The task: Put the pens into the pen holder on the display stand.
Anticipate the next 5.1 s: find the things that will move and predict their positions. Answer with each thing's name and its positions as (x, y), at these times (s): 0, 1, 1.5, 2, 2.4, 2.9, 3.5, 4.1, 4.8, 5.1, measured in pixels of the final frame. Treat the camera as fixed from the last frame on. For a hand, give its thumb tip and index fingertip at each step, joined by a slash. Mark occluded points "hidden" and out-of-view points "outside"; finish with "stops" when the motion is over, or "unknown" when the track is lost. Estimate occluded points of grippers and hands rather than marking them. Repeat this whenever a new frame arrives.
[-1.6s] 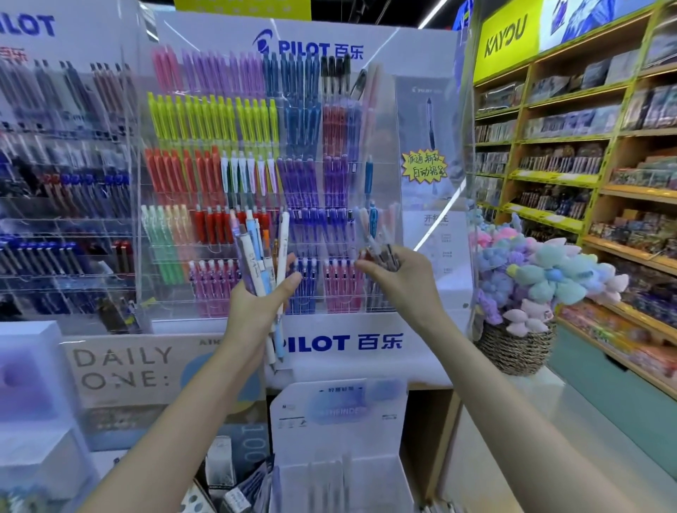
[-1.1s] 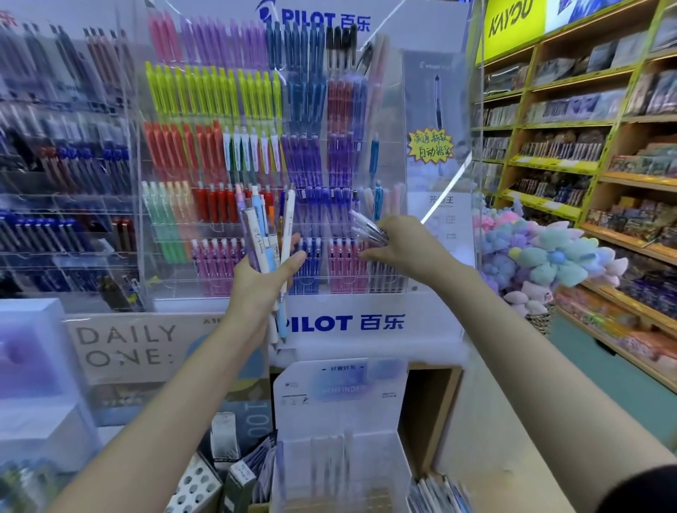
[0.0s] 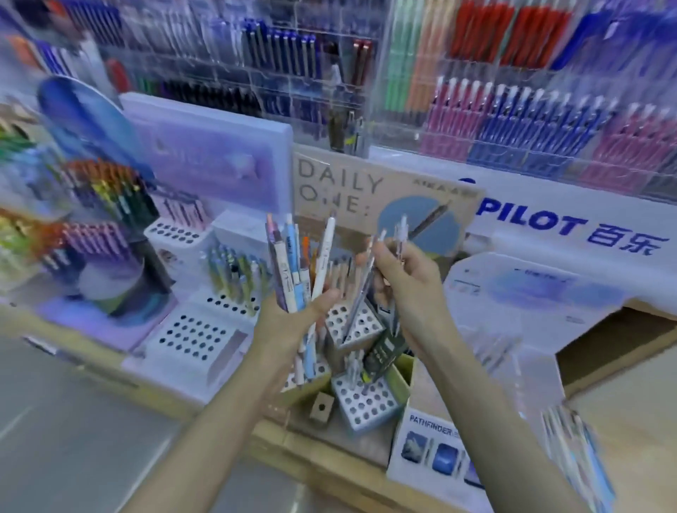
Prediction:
bunch of assorted pens: (298, 291) (224, 328) (225, 336) (219, 340) (207, 344) (196, 343) (199, 346) (195, 347) (194, 357) (208, 350)
small bunch of clear grey pens: (379, 273) (311, 335) (306, 343) (296, 348) (297, 360) (286, 358) (285, 363) (284, 361) hidden hidden
white gel pen: (323, 264) (243, 314) (247, 317) (239, 322) (228, 326) (218, 327) (220, 330) (215, 331) (223, 344) (248, 336)
left hand: (334, 290)/(321, 276) (249, 331)/(245, 333) (249, 336)/(251, 332) (243, 339)/(245, 336) (230, 342)/(236, 339) (223, 343)/(224, 339) (225, 345)/(223, 342) (216, 346)/(223, 343) (215, 357)/(231, 358) (233, 349)/(245, 351)
right hand: (379, 241)/(362, 261) (305, 336)/(301, 341) (295, 349)/(305, 366) (284, 344)/(295, 339) (308, 343)/(307, 341) (289, 351)/(295, 347) (275, 358)/(287, 360) (285, 355)/(287, 362) (258, 325)/(266, 326) (263, 306)/(264, 331)

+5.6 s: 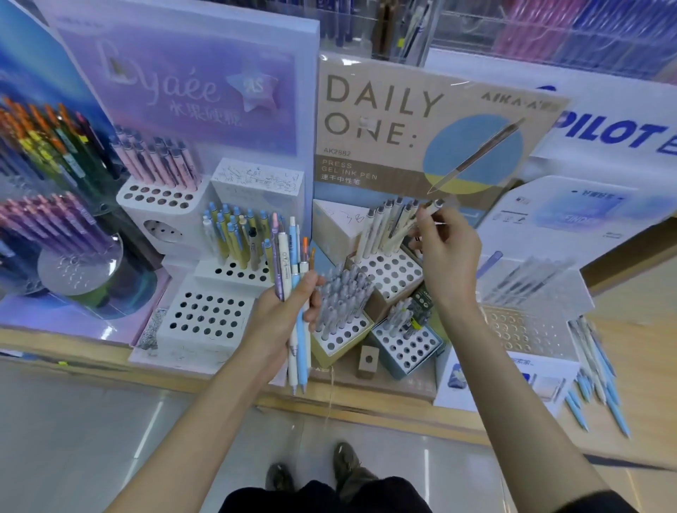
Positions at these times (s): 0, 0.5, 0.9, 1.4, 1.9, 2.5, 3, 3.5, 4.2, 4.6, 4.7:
bunch of assorted pens: (292, 296) (309, 286) (310, 283) (305, 282) (316, 299) (333, 303) (328, 288) (319, 286) (313, 287) (311, 290) (298, 286)
white gel pen: (410, 225) (399, 239) (391, 236) (381, 234) hidden hidden hidden hidden hidden hidden hidden
white gel pen: hidden hidden hidden hidden hidden (372, 290) (408, 227) (394, 231) (392, 233) (392, 233) hidden
light blue pen: hidden hidden hidden hidden (326, 330) (346, 333) (342, 317) (334, 317) (327, 321) (325, 323) (319, 318)
dark blue pen with orange top: (306, 270) (318, 258) (319, 253) (314, 252) (328, 262) (344, 275) (336, 257) (328, 255) (321, 255) (318, 258) (302, 255)
purple pen with pink top: (277, 259) (290, 249) (291, 246) (286, 245) (305, 257) (313, 266) (308, 247) (300, 245) (291, 245) (286, 248) (270, 248)
left hand: (316, 274)/(325, 285) (330, 260)/(336, 269) (329, 256)/(336, 264) (325, 255)/(331, 260) (337, 282)/(339, 271) (351, 275)/(359, 274) (344, 259)/(348, 265) (336, 255)/(338, 260) (329, 255)/(332, 258) (325, 257)/(328, 261) (312, 252)/(314, 250)
right hand: (424, 208)/(417, 229) (399, 226)/(401, 244) (386, 228)/(390, 230) (380, 230)/(393, 248) (321, 265)/(314, 243) (370, 252)/(373, 233) (414, 210)/(409, 194) (391, 227)/(386, 215) (404, 211)/(403, 206) (398, 209)/(401, 199) (377, 225)/(379, 243)

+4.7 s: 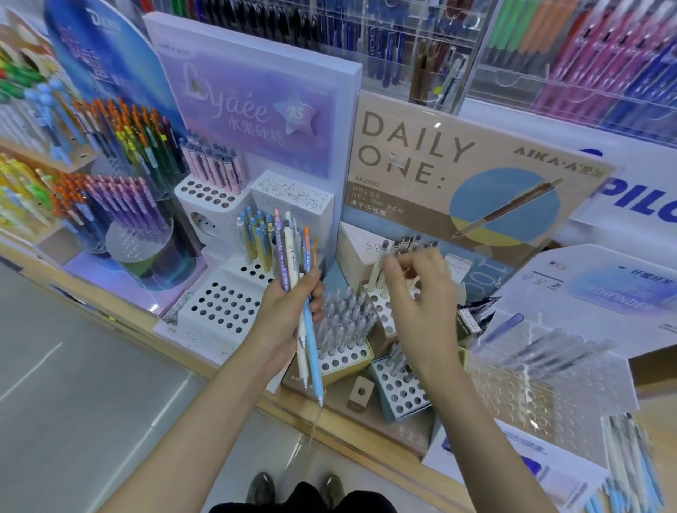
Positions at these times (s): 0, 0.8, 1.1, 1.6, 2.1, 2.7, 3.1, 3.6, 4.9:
bunch of assorted pens: (298, 298) (159, 266) (133, 268) (121, 262) (124, 259) (123, 256) (116, 259) (119, 267) (11, 218)
light blue pen: (310, 333) (253, 271) (239, 270) (228, 267) (226, 263) (215, 270) (209, 262) hidden (204, 267)
dark blue pen with orange top: (309, 270) (170, 263) (146, 263) (135, 256) (137, 255) (136, 252) (130, 256) (139, 272) (63, 212)
light blue pen: hidden hidden hidden (133, 236) (136, 234) (136, 232) (130, 238) (136, 250) (28, 205)
purple pen with pink top: (281, 257) (145, 240) (127, 243) (119, 239) (123, 236) (122, 234) (116, 237) (121, 242) (10, 202)
left hand: (319, 269)/(321, 268) (179, 251)/(182, 254) (154, 258)/(154, 262) (141, 254)/(142, 254) (143, 251)/(147, 249) (142, 247)/(149, 239) (133, 252)/(145, 254) (134, 261)/(157, 267) (26, 213)/(28, 214)
right hand: (381, 256)/(381, 274) (236, 286)/(242, 276) (219, 273)/(226, 274) (214, 269)/(222, 271) (214, 268)/(212, 273) (198, 269)/(213, 263) (195, 257)/(210, 249) (157, 247)/(151, 257) (78, 212)/(71, 196)

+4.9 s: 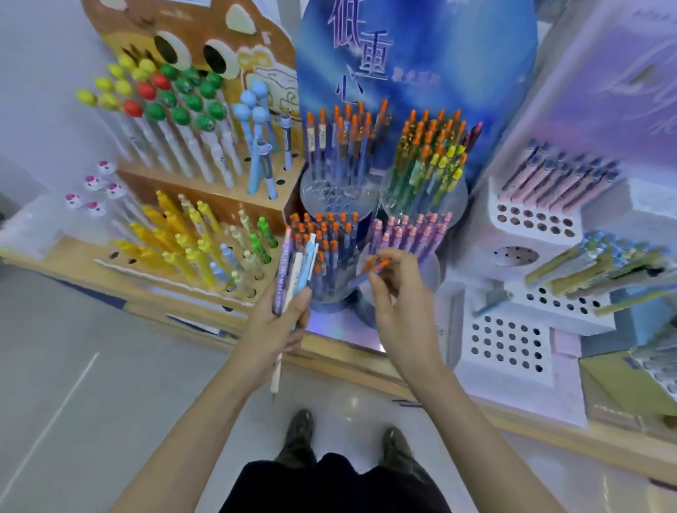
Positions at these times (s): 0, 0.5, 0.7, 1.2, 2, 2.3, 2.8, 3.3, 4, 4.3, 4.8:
bunch of assorted pens: (292, 296) (268, 287) (265, 285) (262, 283) (261, 281) (274, 279) (325, 282) (430, 303) (442, 319) (442, 312) (451, 309)
dark blue pen with orange top: (360, 277) (343, 276) (331, 277) (337, 282) (329, 278) (316, 278) hidden hidden hidden hidden hidden
light blue pen: (305, 275) (283, 270) (280, 268) (277, 265) (277, 263) (291, 263) (374, 269) (577, 305) (522, 306) (512, 306) (508, 310)
purple pen with pink top: (282, 275) (262, 265) (259, 262) (256, 260) (255, 257) (268, 255) (332, 253) (435, 269) (440, 282) (439, 276) (456, 274)
white gel pen: hidden hidden hidden hidden hidden hidden (338, 268) (449, 287) (455, 316) (454, 315) (464, 308)
left hand: (308, 287)/(307, 286) (286, 282)/(291, 282) (282, 279)/(286, 281) (278, 276)/(286, 274) (276, 273)/(287, 272) (287, 274)/(301, 269) (349, 270)/(355, 281) (460, 286)/(449, 297) (460, 302)/(470, 313) (461, 301)/(470, 305) (472, 297)/(474, 298)
right hand: (374, 274)/(373, 257) (355, 272)/(356, 255) (335, 277)/(338, 255) (348, 284)/(348, 266) (332, 276)/(336, 263) (324, 262)/(330, 259) (386, 234)/(388, 260) (596, 286)/(597, 283) (525, 298)/(524, 287) (511, 304)/(517, 315) (543, 279)/(543, 270)

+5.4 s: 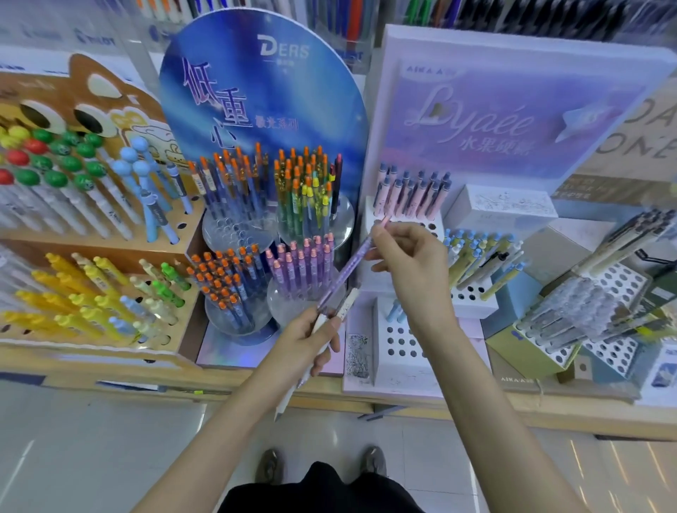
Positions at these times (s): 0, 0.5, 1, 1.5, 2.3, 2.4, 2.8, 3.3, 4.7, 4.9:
bunch of assorted pens: (315, 347) (234, 354) (212, 339) (214, 338) (217, 350) hidden hidden hidden hidden hidden
purple pen with pink top: (352, 264) (320, 278) (304, 273) (302, 289) hidden hidden hidden hidden hidden hidden
white gel pen: (331, 331) (246, 333) (220, 317) (222, 317) (229, 331) (236, 329) (335, 294) (512, 297) outside outside
white gel pen: (300, 370) (215, 376) (193, 361) (195, 361) (195, 369) (199, 371) (239, 336) (412, 288) (662, 256) (642, 258)
left hand: (337, 319)/(335, 328) (251, 322)/(256, 330) (231, 305)/(232, 314) (232, 306)/(236, 316) (239, 316)/(252, 332) (241, 314)/(264, 325) (270, 277)/(290, 293) (412, 239)/(410, 251) (644, 251)/(657, 257) (628, 252)/(634, 259)
right hand: (376, 226)/(375, 232) (330, 266)/(333, 260) (312, 266)/(316, 255) (308, 286)/(312, 276) (246, 290)/(246, 305) (260, 289)/(255, 300) (367, 268)/(360, 280) (544, 272)/(533, 284) outside outside

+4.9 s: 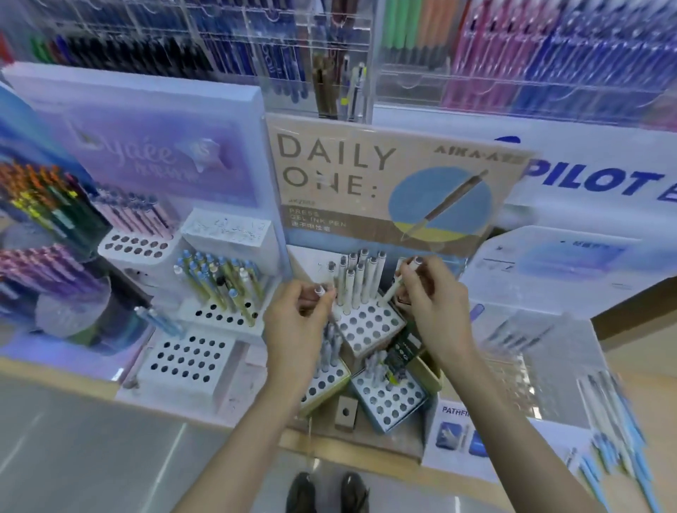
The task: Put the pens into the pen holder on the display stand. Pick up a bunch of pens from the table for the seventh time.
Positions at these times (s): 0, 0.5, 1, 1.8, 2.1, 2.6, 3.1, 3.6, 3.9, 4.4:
white gel pen: (322, 296) (327, 287) (337, 290) (341, 293) (338, 290) (342, 291) hidden hidden hidden hidden
bunch of blue and white pens: (613, 428) (613, 428) (613, 428) (613, 428) (613, 428) (613, 428) (613, 428) (607, 408) (597, 411) (590, 409)
left hand: (331, 289)/(324, 297) (346, 282)/(323, 289) (342, 293)/(332, 301) (345, 293)/(333, 293) (338, 290)/(328, 294) (376, 315)/(347, 303) (646, 465)/(632, 436) (628, 413)/(556, 385) (621, 410)/(545, 389) (585, 421)/(551, 391)
right hand: (404, 267)/(405, 278) (379, 271)/(394, 284) (378, 272)/(395, 287) (389, 271)/(394, 261) (384, 272)/(387, 270) (428, 308)/(431, 282) outside outside (673, 447)/(671, 434) (609, 407)/(614, 394)

